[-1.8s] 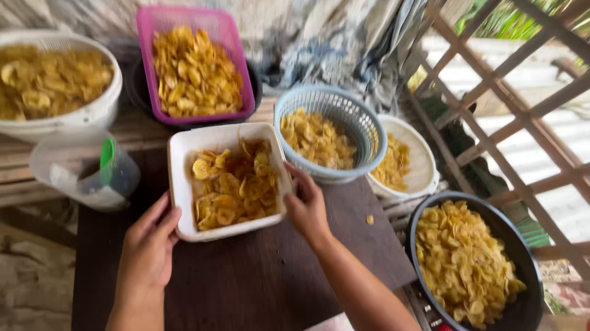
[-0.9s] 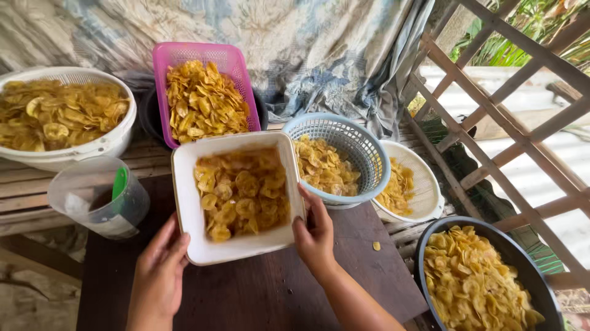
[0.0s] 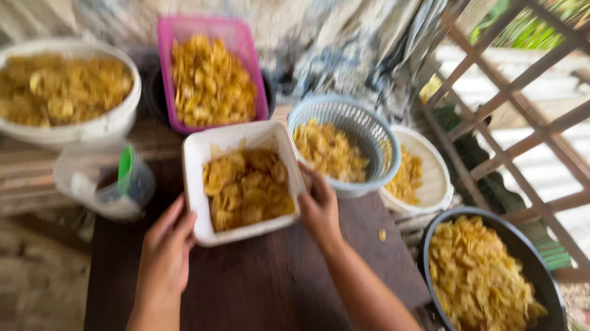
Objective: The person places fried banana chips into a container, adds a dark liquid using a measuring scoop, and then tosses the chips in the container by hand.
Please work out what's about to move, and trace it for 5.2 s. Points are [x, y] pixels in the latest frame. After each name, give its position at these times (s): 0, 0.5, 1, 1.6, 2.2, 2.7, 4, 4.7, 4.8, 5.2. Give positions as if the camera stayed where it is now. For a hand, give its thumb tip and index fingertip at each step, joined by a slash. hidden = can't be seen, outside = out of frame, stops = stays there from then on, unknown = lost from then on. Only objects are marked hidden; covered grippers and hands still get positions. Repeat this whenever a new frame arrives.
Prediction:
white square plastic tub of banana chips: [243, 182] [241, 178] [244, 185] [240, 184] [244, 181] [244, 178] [246, 186] [243, 185] [246, 194] [242, 179]
left hand: [192, 207]/[189, 188] [187, 204]/[189, 186] [190, 208]/[191, 191] [186, 217]/[184, 197] [192, 217]/[191, 198] [191, 214]/[189, 196] [190, 219]/[188, 203] [189, 223]/[187, 205] [191, 220]/[189, 203] [185, 221]/[181, 199]
right hand: [300, 191]/[299, 160] [300, 194]/[299, 163] [301, 194]/[299, 164] [299, 203]/[299, 171] [302, 204]/[302, 174] [301, 207]/[302, 176] [301, 204]/[300, 175] [302, 213]/[303, 182] [302, 205]/[300, 175] [303, 209]/[305, 177]

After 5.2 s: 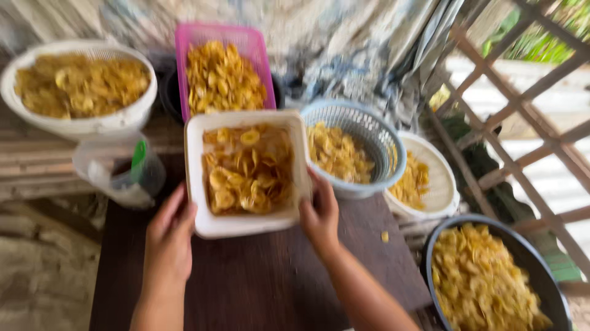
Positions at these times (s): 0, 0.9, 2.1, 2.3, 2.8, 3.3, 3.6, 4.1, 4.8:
left hand: [192, 210]/[190, 190] [198, 194]/[198, 178] [194, 206]/[196, 191] [192, 211]/[193, 195] [192, 212]/[191, 194] [188, 208]/[188, 189] [190, 206]/[191, 190] [189, 204]/[188, 187] [193, 209]/[190, 192]
right hand: [306, 205]/[309, 174] [309, 187]/[310, 157] [300, 197]/[299, 169] [300, 206]/[302, 176] [301, 205]/[302, 174] [300, 200]/[301, 170] [296, 198]/[295, 169] [300, 196]/[299, 166] [301, 202]/[303, 172]

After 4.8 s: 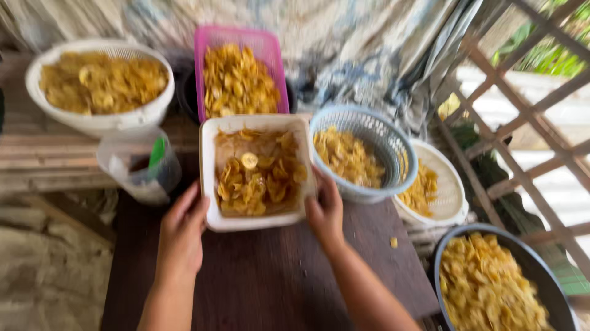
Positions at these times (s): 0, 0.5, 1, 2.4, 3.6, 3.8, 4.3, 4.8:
white square plastic tub of banana chips: [257, 172] [256, 172] [256, 171] [261, 149] [257, 170] [256, 170] [258, 169] [260, 164]
left hand: [206, 207]/[203, 190] [204, 207]/[202, 190] [206, 208]/[202, 191] [209, 179]/[205, 155] [204, 188]/[199, 168] [206, 191]/[201, 172] [208, 192]/[206, 174] [211, 198]/[208, 178]
right hand: [312, 203]/[315, 173] [311, 201]/[313, 172] [312, 201]/[314, 171] [315, 178]/[319, 147] [311, 183]/[310, 153] [310, 191]/[311, 159] [311, 193]/[314, 164] [315, 198]/[319, 168]

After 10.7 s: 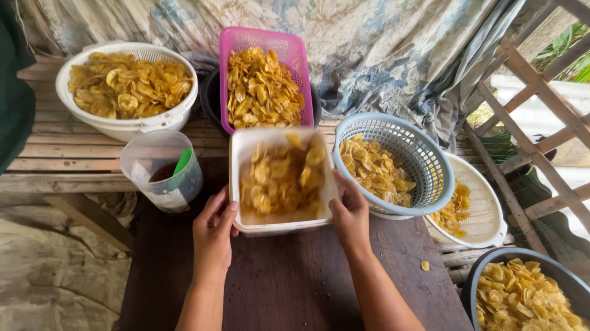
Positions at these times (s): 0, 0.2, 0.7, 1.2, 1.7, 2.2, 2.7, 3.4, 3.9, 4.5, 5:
white square plastic tub of banana chips: [283, 180] [289, 168] [287, 168] [286, 174] [288, 177] [285, 181] [281, 183] [284, 170] [287, 168] [282, 175] [286, 170]

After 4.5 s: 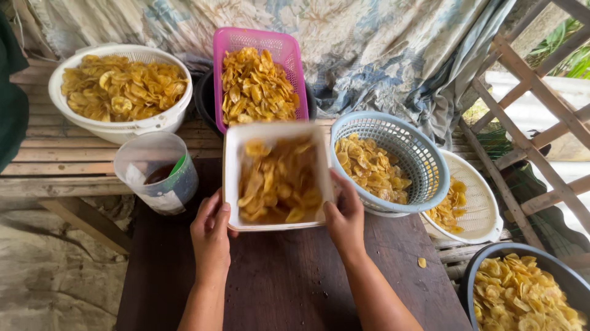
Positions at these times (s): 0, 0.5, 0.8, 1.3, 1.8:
left hand: [229, 204]/[231, 189] [231, 204]/[231, 189] [231, 204]/[230, 188] [232, 205]/[231, 188] [221, 206]/[218, 187]
right hand: [331, 206]/[338, 174] [332, 205]/[339, 175] [331, 205]/[336, 174] [333, 206]/[340, 176] [320, 192]/[332, 165]

